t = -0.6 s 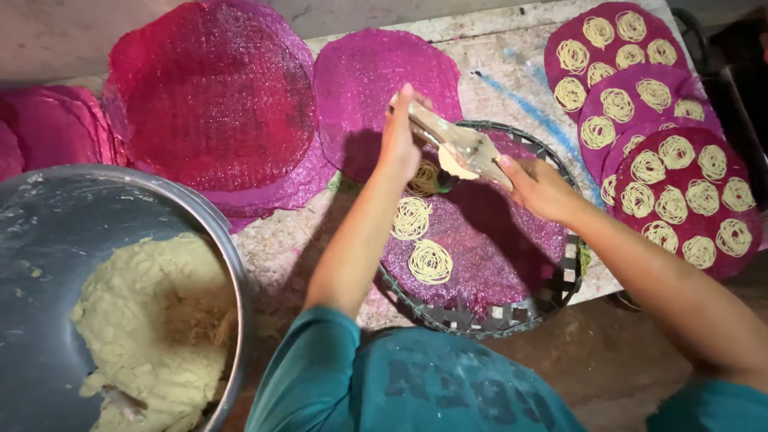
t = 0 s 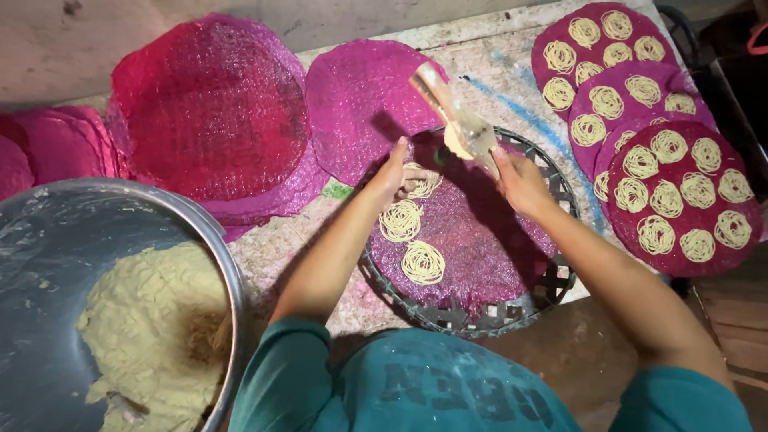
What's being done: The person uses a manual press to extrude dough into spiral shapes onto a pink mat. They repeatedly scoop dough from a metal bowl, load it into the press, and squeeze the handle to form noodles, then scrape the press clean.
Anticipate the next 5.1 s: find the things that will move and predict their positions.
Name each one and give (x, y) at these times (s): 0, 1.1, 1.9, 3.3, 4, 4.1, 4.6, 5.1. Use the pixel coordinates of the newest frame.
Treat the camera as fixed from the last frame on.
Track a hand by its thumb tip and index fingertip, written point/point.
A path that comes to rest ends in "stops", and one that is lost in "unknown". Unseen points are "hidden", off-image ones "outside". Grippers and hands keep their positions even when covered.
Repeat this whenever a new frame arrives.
manual dough press with handles: (466, 130) (579, 178) outside outside outside outside outside outside
small dough spatula: (126, 408) (126, 408) hidden outside outside outside outside hidden
left hand: (400, 143)/(407, 152) (414, 161)/(435, 134) outside outside (24, 357)/outside (27, 350)/outside outside outside
right hand: (499, 150)/(497, 183) (599, 222)/(557, 215) outside outside outside outside outside outside

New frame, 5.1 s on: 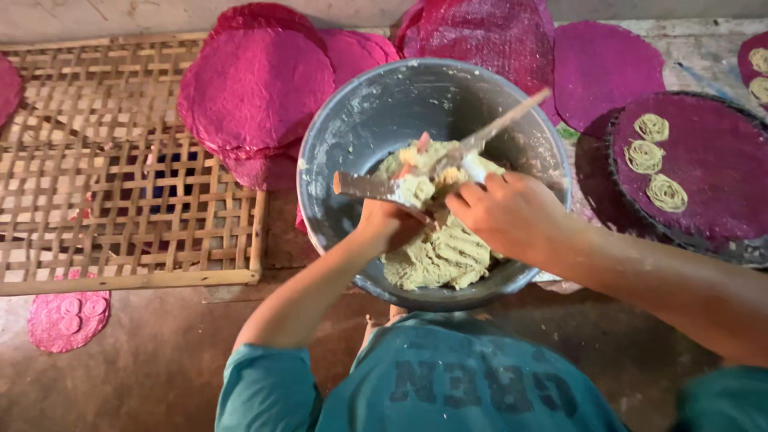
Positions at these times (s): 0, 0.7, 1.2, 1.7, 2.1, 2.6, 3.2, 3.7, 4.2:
manual dough press with handles: (420, 184) (460, 173) (444, 178) (401, 144) (418, 145) (425, 150) (416, 183) (413, 187) (380, 162)
small dough spatula: hidden hidden hidden (448, 215) (453, 209) (480, 184) (514, 187) (549, 189) (431, 192)
left hand: (422, 166)/(427, 129) (461, 196)/(458, 158) (458, 203)/(446, 144) (406, 177)/(393, 130) (414, 161)/(401, 110) (407, 176)/(409, 137) (431, 213)/(442, 186) (413, 198)/(430, 179) (392, 179)/(379, 126)
right hand: (474, 206)/(463, 195) (503, 205)/(475, 189) (497, 209)/(480, 202) (471, 245)/(462, 214) (460, 230)/(455, 204) (496, 207)/(487, 175) (476, 212)/(471, 204) (469, 217)/(467, 207) (451, 219)/(438, 190)

